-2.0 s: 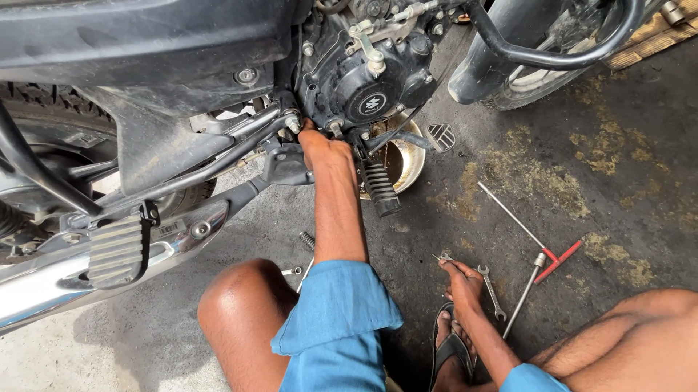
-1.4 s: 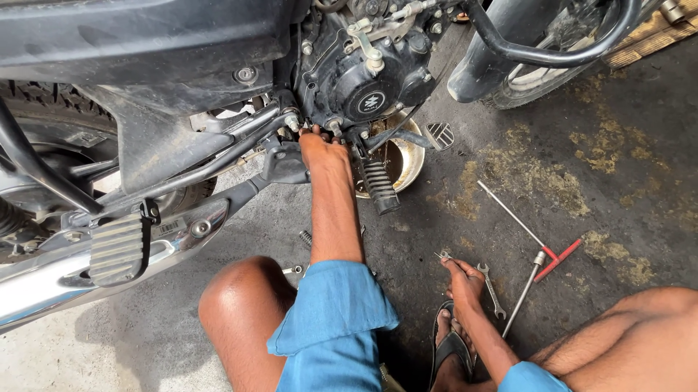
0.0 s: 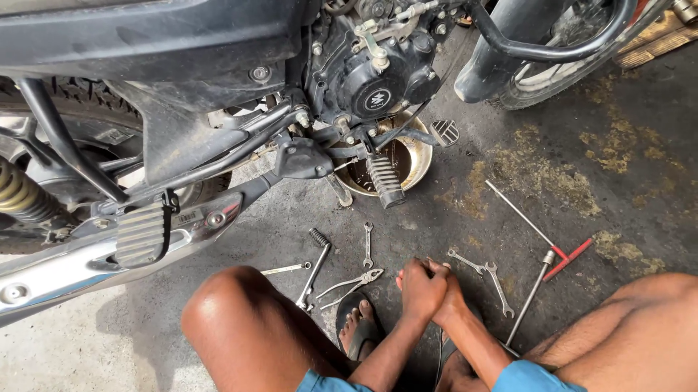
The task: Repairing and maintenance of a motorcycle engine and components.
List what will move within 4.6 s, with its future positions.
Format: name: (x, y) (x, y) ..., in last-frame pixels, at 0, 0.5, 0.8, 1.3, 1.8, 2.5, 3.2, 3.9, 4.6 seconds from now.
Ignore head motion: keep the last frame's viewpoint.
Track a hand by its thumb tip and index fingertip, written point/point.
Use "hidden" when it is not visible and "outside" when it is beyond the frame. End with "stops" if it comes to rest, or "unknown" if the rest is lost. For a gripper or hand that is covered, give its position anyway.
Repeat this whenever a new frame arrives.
bunch of silver bolts: hidden (430, 281) (431, 281) (434, 281) (435, 281) (435, 280) (436, 277) (512, 243) (496, 236)
left hand: (442, 264)/(432, 268) (351, 161)/(341, 164) (353, 134)/(339, 138) (347, 142)/(333, 139) (345, 135)/(334, 137) (343, 138)/(333, 139) (340, 143)/(333, 141) (346, 142)/(336, 144) (347, 137)/(335, 139)
right hand: (431, 259)/(414, 262) (431, 259)/(426, 265) (435, 258)/(428, 265) (440, 259)/(430, 265) (442, 259)/(432, 265) (439, 260)/(429, 266) (444, 259)/(430, 262) (535, 230)/(518, 229) (520, 195)/(508, 192)

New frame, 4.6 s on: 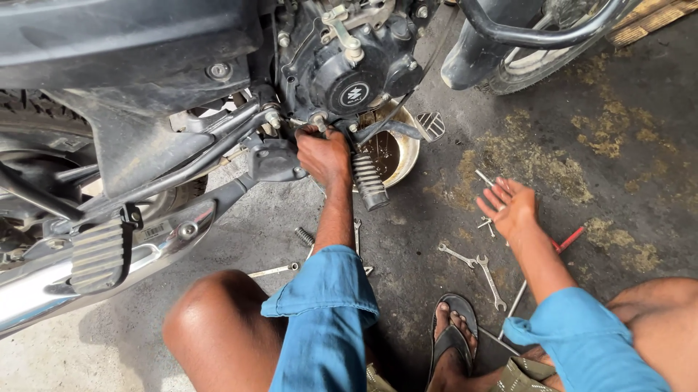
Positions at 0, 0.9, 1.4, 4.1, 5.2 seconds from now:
left hand: (328, 131)/(316, 133) (324, 129)/(315, 133) (326, 131)/(319, 137) (334, 140)/(326, 143) (337, 142)/(332, 143)
right hand: (510, 182)/(497, 180) (493, 195)/(478, 196) stops

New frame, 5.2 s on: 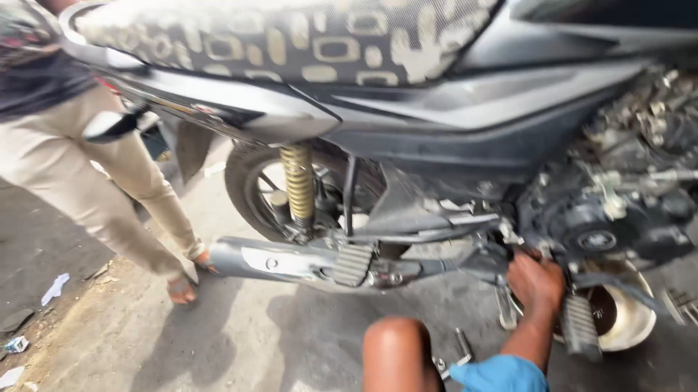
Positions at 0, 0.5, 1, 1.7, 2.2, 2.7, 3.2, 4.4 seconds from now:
left hand: (549, 263)/(541, 261) (559, 264)/(550, 260) (555, 262)/(539, 260) (545, 254)/(533, 256) (548, 249)/(536, 247) (548, 252)/(530, 249) (548, 249)/(534, 248) (551, 250)/(529, 245)

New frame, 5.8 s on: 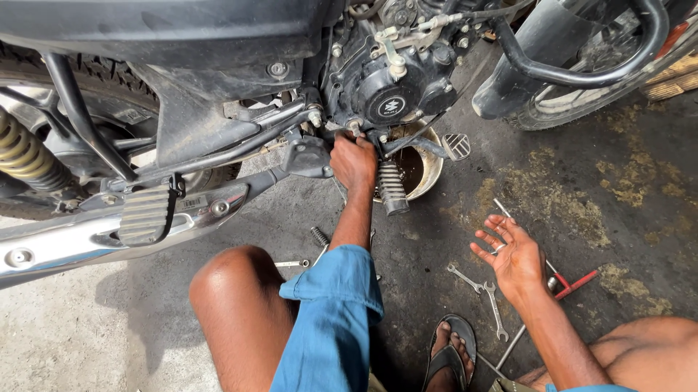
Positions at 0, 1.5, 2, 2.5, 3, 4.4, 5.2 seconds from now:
blue plaid cloth: hidden hidden hidden hidden (496, 323) (500, 287) (450, 283)
left hand: (361, 139)/(348, 141) (441, 312)/(461, 299) unknown
right hand: (510, 220)/(495, 220) (605, 216)/(589, 213) (574, 211)/(559, 209) (521, 248)/(500, 245) (486, 321)/(484, 292) (535, 258)/(507, 247) (490, 296)/(488, 274)

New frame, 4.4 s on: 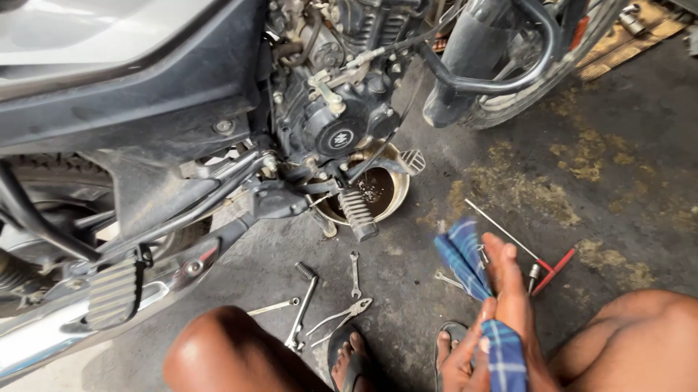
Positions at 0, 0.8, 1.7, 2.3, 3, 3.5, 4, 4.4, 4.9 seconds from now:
blue plaid cloth: (482, 292) (437, 297) (414, 317) (397, 301) (422, 331) (424, 326) (406, 304) (481, 302) (483, 333)
right hand: (505, 257)/(482, 250) (477, 301)/(473, 280) (444, 304)/(443, 284) (457, 326)/(450, 297) (467, 287)/(459, 279) (416, 319)/(416, 295) (461, 332)/(428, 321) (473, 283)/(463, 272) (499, 284)/(453, 311)

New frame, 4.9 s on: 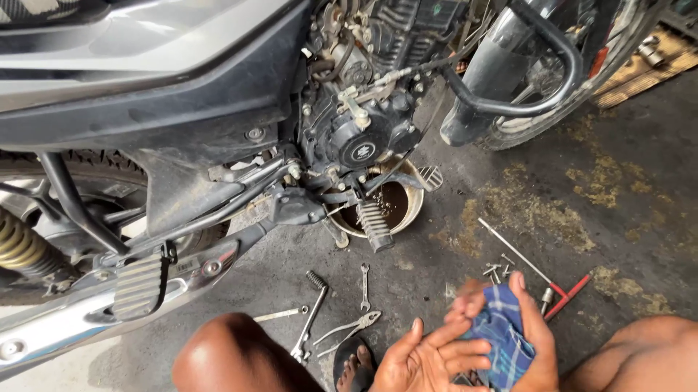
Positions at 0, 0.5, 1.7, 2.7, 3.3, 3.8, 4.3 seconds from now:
blue plaid cloth: (499, 335) (475, 350) (470, 349) hidden hidden hidden hidden
clutch cable with metal adjuster: (393, 76) (393, 76) (393, 76) (393, 76) (390, 86) (396, 92) (404, 95)
left hand: (415, 321)/(469, 324) (463, 332)/(467, 299) (462, 335)/(467, 320) unknown
right hand: (518, 289)/(470, 312) (482, 276)/(465, 260) (491, 272)/(481, 251) (511, 293)/(478, 302) (377, 115)/(370, 87) (371, 105)/(369, 94) (382, 103)/(379, 97)

